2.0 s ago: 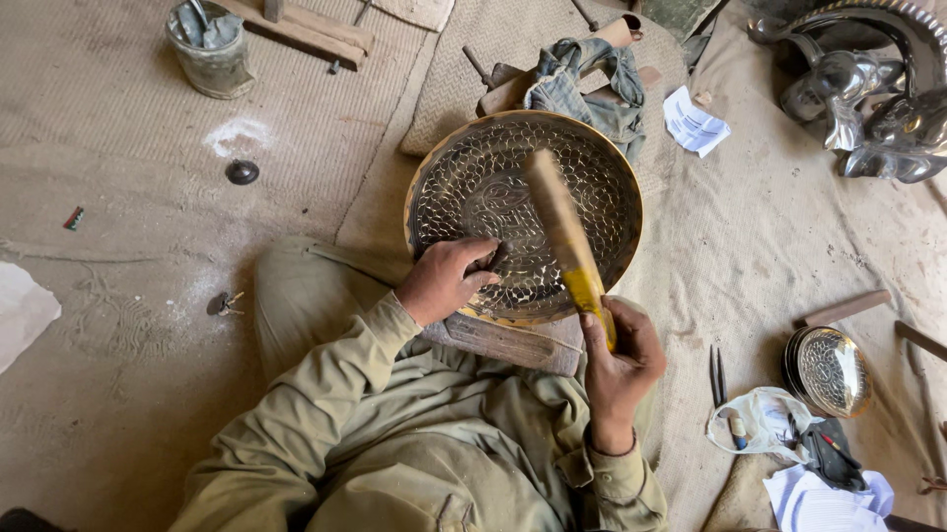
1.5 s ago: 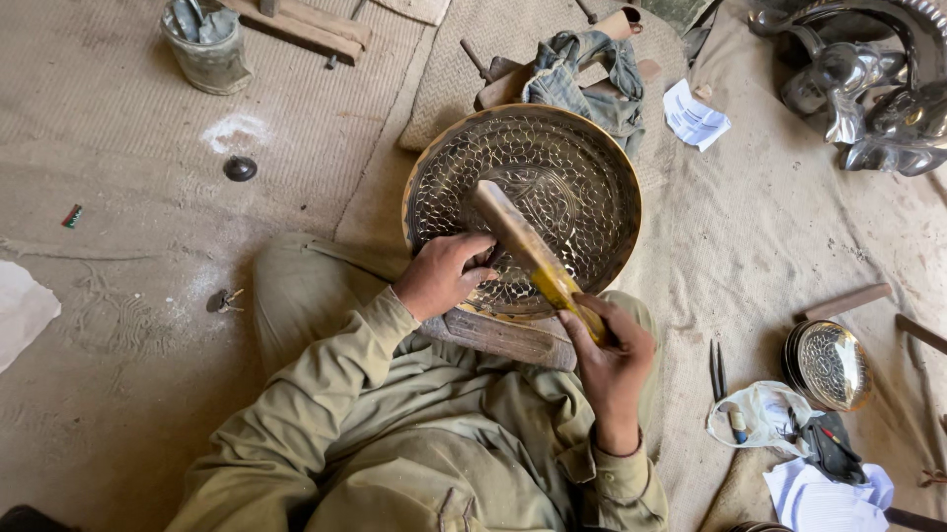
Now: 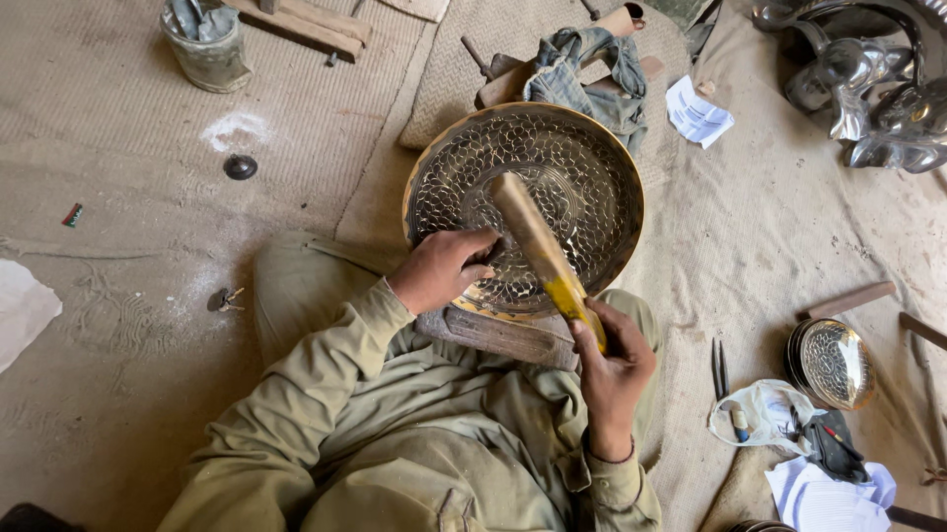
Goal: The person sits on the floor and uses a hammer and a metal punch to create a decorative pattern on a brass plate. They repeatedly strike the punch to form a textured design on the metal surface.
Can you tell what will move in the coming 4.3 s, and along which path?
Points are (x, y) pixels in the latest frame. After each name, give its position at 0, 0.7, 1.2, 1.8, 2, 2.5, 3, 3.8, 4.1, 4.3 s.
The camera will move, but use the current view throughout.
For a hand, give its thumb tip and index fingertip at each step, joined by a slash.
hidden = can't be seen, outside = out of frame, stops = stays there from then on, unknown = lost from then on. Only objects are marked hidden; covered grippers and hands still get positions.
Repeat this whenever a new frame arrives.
wooden mallet stick with yellow handle: (547, 260) (560, 250) (568, 242) (549, 258) (553, 256) (555, 250) (538, 251) (547, 252) stops

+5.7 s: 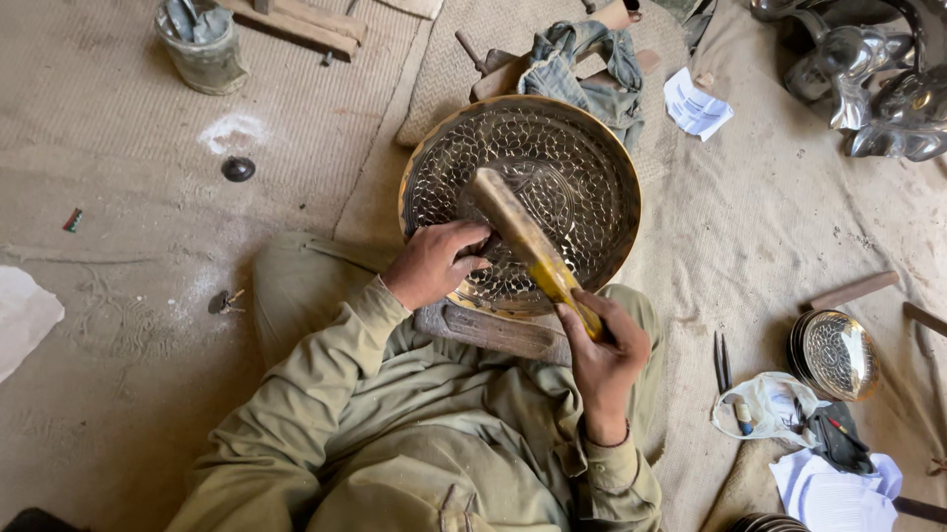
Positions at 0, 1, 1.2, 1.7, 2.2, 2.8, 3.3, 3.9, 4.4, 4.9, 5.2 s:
wooden mallet stick with yellow handle: (534, 253) (564, 246) (541, 251) (543, 249) (616, 220) (621, 242) (561, 226) (543, 195) (518, 225) (524, 215) (527, 209)
small metal punch: (485, 242) (478, 238) (480, 241) (481, 239) (425, 238) (440, 237) (460, 225) (454, 238) stops
large patterned brass plate: (519, 205) (519, 205) (519, 205) (519, 205) (516, 206) (496, 184) (495, 160) stops
left hand: (488, 264)/(489, 236) (488, 261)/(487, 233) (486, 258)/(488, 229) (487, 259)/(486, 232) (444, 254)/(441, 234) (453, 253)/(446, 233) (467, 248)/(460, 217) (469, 262)/(459, 230) stops
right hand: (563, 310)/(580, 296) (581, 314)/(599, 301) (570, 314)/(590, 297) (566, 313)/(586, 299) (584, 284)/(615, 266) (576, 282)/(592, 265) (558, 269)/(571, 235) (585, 258)/(574, 190) (592, 262)/(566, 210) (593, 257)/(568, 201) (595, 263)/(575, 201)

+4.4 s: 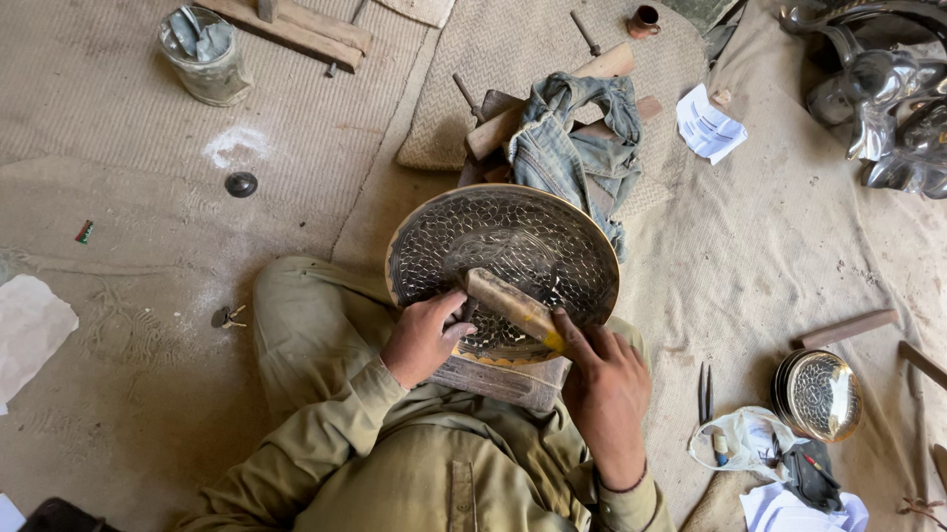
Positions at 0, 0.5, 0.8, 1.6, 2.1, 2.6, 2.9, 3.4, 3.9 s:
wooden mallet stick with yellow handle: (521, 312) (527, 309) (530, 302) (532, 302) (540, 298) (515, 312) (528, 300) (518, 311) (518, 314)

